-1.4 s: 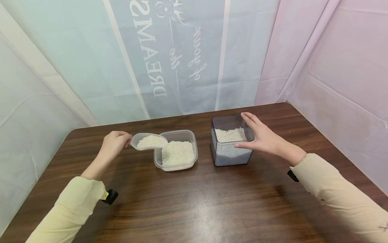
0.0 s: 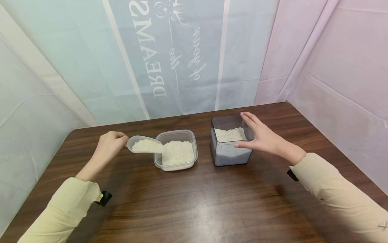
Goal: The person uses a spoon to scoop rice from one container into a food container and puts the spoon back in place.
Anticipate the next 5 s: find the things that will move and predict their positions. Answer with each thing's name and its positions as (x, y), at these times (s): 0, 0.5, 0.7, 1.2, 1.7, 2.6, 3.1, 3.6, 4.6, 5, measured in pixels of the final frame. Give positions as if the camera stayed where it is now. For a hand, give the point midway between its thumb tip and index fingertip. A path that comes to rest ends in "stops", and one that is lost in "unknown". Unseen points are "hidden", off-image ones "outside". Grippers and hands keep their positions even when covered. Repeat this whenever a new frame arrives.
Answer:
translucent plastic rice scoop: (144, 144) (146, 145) (147, 145) (151, 142) (155, 142) (158, 141) (159, 140) (161, 141) (172, 132) (176, 127)
left hand: (124, 144) (127, 143) (128, 142) (132, 140) (138, 139) (141, 136) (141, 135) (144, 134) (151, 126) (153, 121)

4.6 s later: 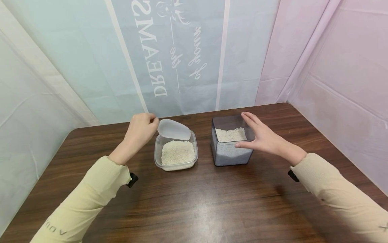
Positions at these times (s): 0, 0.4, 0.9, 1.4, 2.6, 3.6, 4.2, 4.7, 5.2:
translucent plastic rice scoop: (173, 130) (176, 125) (184, 121) (193, 116) (203, 109) (212, 113) (218, 116) (222, 118) (225, 120)
left hand: (152, 123) (154, 119) (162, 114) (170, 109) (183, 101) (200, 105) (208, 106) (214, 110) (219, 112)

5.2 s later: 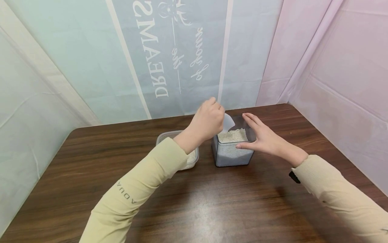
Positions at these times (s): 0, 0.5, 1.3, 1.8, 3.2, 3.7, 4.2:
translucent plastic rice scoop: (227, 122) (231, 126) (230, 129) (230, 131) (233, 136) stops
left hand: (222, 114) (227, 118) (227, 123) (226, 125) (232, 134) stops

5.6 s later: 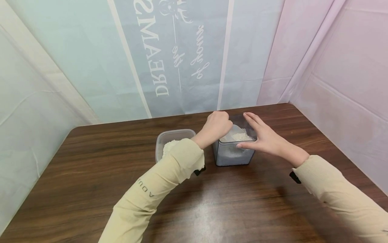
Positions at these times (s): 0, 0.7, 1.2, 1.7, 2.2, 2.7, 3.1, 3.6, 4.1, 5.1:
translucent plastic rice scoop: (236, 134) (235, 131) (234, 130) (233, 128) (231, 126) (225, 124) (224, 121) (220, 120) (214, 118) (202, 119)
left hand: (230, 125) (226, 123) (226, 123) (221, 119) (218, 118) (211, 116) (209, 115) (204, 113) (199, 114) (186, 115)

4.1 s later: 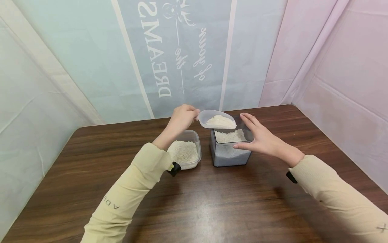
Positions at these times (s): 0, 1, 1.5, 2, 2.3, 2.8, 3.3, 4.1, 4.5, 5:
translucent plastic rice scoop: (216, 119) (204, 120) (196, 122) (188, 123) (184, 125) (178, 128) (175, 131) stops
left hand: (201, 115) (189, 116) (181, 119) (172, 121) (168, 124) (162, 127) stops

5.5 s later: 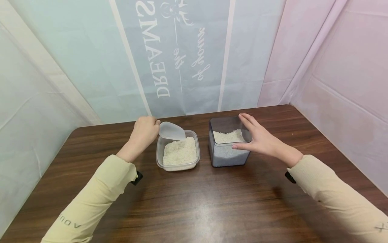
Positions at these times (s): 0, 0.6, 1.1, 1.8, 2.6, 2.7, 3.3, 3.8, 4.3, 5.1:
translucent plastic rice scoop: (172, 132) (176, 125) (180, 119) (185, 113) (195, 109) (196, 110) (205, 111) (210, 114) (214, 116) (221, 121)
left hand: (158, 125) (161, 119) (163, 111) (169, 106) (179, 102) (180, 102) (191, 103) (198, 106) (203, 109) (212, 112)

